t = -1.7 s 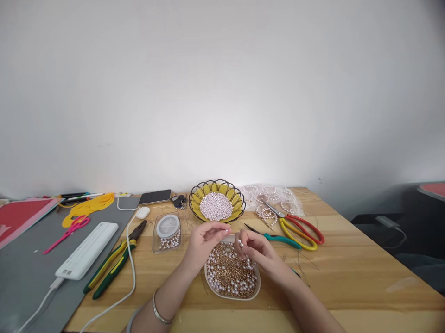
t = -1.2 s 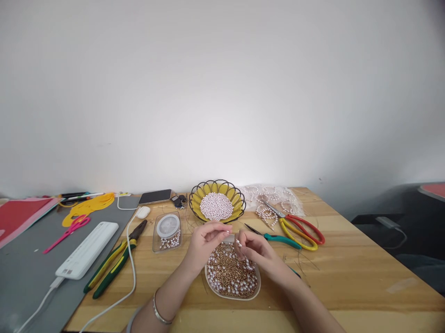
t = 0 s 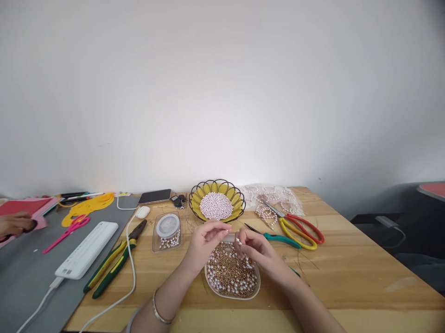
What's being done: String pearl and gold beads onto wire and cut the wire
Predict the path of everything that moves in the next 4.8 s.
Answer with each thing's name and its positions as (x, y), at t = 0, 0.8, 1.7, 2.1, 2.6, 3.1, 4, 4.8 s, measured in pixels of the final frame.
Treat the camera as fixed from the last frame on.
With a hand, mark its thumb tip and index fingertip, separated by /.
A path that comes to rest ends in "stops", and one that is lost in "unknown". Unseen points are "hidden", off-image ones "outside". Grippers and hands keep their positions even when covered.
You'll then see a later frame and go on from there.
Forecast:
wire strand of pearl and gold beads: (243, 250) (240, 244) (243, 241) (244, 241) (244, 248) stops
small gold bead: hidden hidden hidden (233, 240) (227, 232) (229, 235) (229, 234) hidden
left hand: (229, 232)/(231, 229) (224, 229)/(229, 216) (235, 273)/(236, 273) (232, 240)/(234, 243) (229, 230)/(230, 232) (231, 234)/(231, 234) (231, 233)/(231, 234) (229, 229)/(236, 236)
right hand: (239, 244)/(246, 251) (239, 241)/(241, 249) (243, 235)/(244, 244) (243, 238)/(246, 248) (242, 247)/(247, 254) stops

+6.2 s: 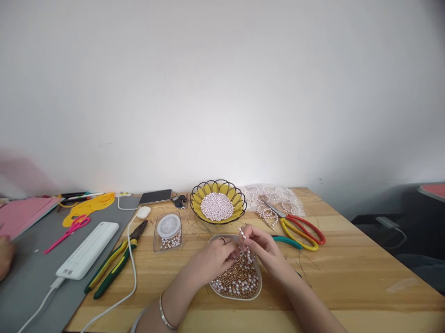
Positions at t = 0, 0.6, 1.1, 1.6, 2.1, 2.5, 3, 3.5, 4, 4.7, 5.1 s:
left hand: (233, 260)/(241, 258) (232, 239)/(234, 230) (232, 234)/(225, 220) (231, 234)/(225, 220) (233, 236)/(229, 223) (233, 236)/(229, 228) (233, 235)/(229, 237) (234, 236)/(232, 237) (228, 230)/(226, 235) (238, 273)/(239, 271) (238, 274)/(239, 275)
right hand: (244, 238)/(247, 247) (245, 237)/(247, 247) (243, 245)/(248, 253) (242, 246)/(247, 254) (241, 247)/(246, 254) (241, 248)/(246, 256) (240, 248)/(246, 255) (241, 247)/(245, 254) (239, 246)/(243, 254) (244, 237)/(245, 245) (244, 238)/(245, 245)

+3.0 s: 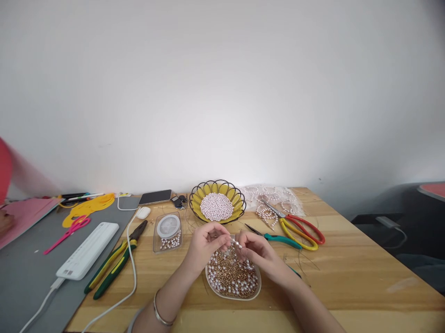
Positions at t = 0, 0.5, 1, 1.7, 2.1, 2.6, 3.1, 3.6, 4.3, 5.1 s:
wire strand of pearl and gold beads: (241, 249) (241, 248) (239, 247) (243, 239) (242, 239) (242, 237) (242, 238) (243, 238) (242, 241) (243, 248)
left hand: (232, 236)/(228, 238) (233, 236)/(231, 237) (227, 230)/(225, 235) (238, 273)/(239, 272) (237, 274)/(238, 275) (239, 272)/(236, 271) (235, 257)/(237, 257) (236, 280)/(235, 276) (228, 233)/(226, 235) (228, 234)/(222, 228)
right hand: (239, 248)/(245, 255) (240, 247)/(244, 254) (238, 246)/(242, 254) (243, 237)/(244, 245) (243, 238)/(244, 246) (242, 237)/(244, 245) (242, 237)/(244, 246) (242, 237)/(244, 246) (241, 240)/(243, 248) (241, 248)/(245, 256)

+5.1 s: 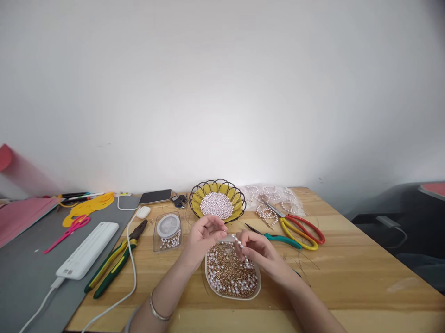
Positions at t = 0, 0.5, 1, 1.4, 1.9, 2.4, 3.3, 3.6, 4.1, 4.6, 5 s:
wire strand of pearl and gold beads: (243, 248) (242, 247) (242, 248) (241, 249) (238, 249) (231, 250) (232, 252) (232, 252) (236, 250) (237, 252) (236, 257)
left hand: (228, 233)/(222, 227) (229, 234)/(223, 228) (230, 234)/(225, 233) (230, 235)/(229, 237) (229, 231)/(225, 243) (226, 229)/(220, 240) (239, 238)/(234, 248) (232, 231)/(235, 244) (233, 237)/(238, 239) (244, 249)/(244, 249) (243, 243)/(245, 260)
right hand: (241, 248)/(245, 255) (240, 248)/(244, 255) (239, 248)/(245, 255) (240, 249)/(244, 256) (237, 249)/(242, 255) (241, 237)/(242, 246) (232, 245)/(240, 249) (233, 240)/(240, 248) (237, 235)/(240, 243) (235, 239)/(238, 247) (236, 237)/(239, 242)

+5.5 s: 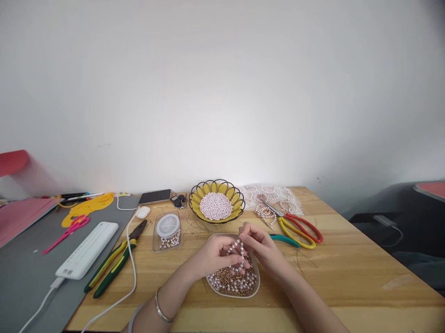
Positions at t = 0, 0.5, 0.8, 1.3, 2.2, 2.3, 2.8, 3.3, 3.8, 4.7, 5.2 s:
wire strand of pearl and gold beads: (236, 254) (236, 253) (236, 253) (236, 253) (237, 256) (237, 257) (240, 259) (242, 262) (242, 264) (233, 255) (234, 256)
left hand: (249, 260)/(243, 259) (251, 260)/(238, 264) (249, 260)/(241, 264) (250, 264)/(242, 272) (238, 251)/(247, 271) (238, 253)/(246, 271) (234, 275)/(251, 276) (239, 275)/(255, 272) (238, 276)/(256, 265) (240, 240)/(244, 254) (243, 243)/(235, 252)
right hand: (240, 234)/(245, 243) (242, 233)/(249, 243) (243, 232)/(249, 243) (243, 232)/(249, 243) (247, 232)/(254, 244) (248, 232)/(254, 244) (248, 233)/(254, 244) (248, 234)/(255, 246) (248, 235)/(255, 246) (237, 238)/(243, 247) (235, 237)/(240, 246)

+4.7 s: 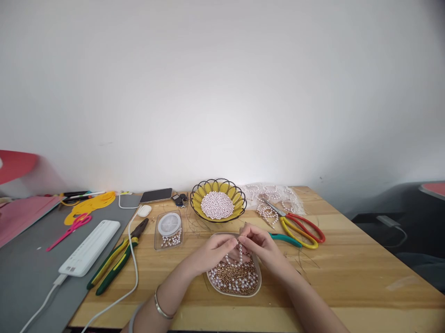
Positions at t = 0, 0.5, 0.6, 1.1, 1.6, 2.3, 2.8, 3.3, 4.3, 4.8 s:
wire strand of pearl and gold beads: (235, 254) (236, 255) (236, 255) (237, 252) (238, 254) (238, 254) (238, 255) (232, 252) (236, 254) (232, 246)
left hand: (241, 239)/(246, 253) (245, 242)/(237, 252) (244, 239)/(236, 252) (242, 237)/(236, 242) (242, 241)/(236, 246) (236, 232)/(236, 250) (240, 238)/(233, 242) (229, 234)/(232, 242) (240, 242)/(232, 247) (227, 231)/(222, 236)
right hand: (239, 237)/(245, 246) (237, 236)/(242, 245) (237, 236)/(241, 243) (238, 234)/(241, 241) (238, 235)/(239, 242) (238, 236)/(239, 245) (237, 237)/(241, 246) (238, 236)/(241, 244) (240, 234)/(233, 236) (240, 227)/(236, 232)

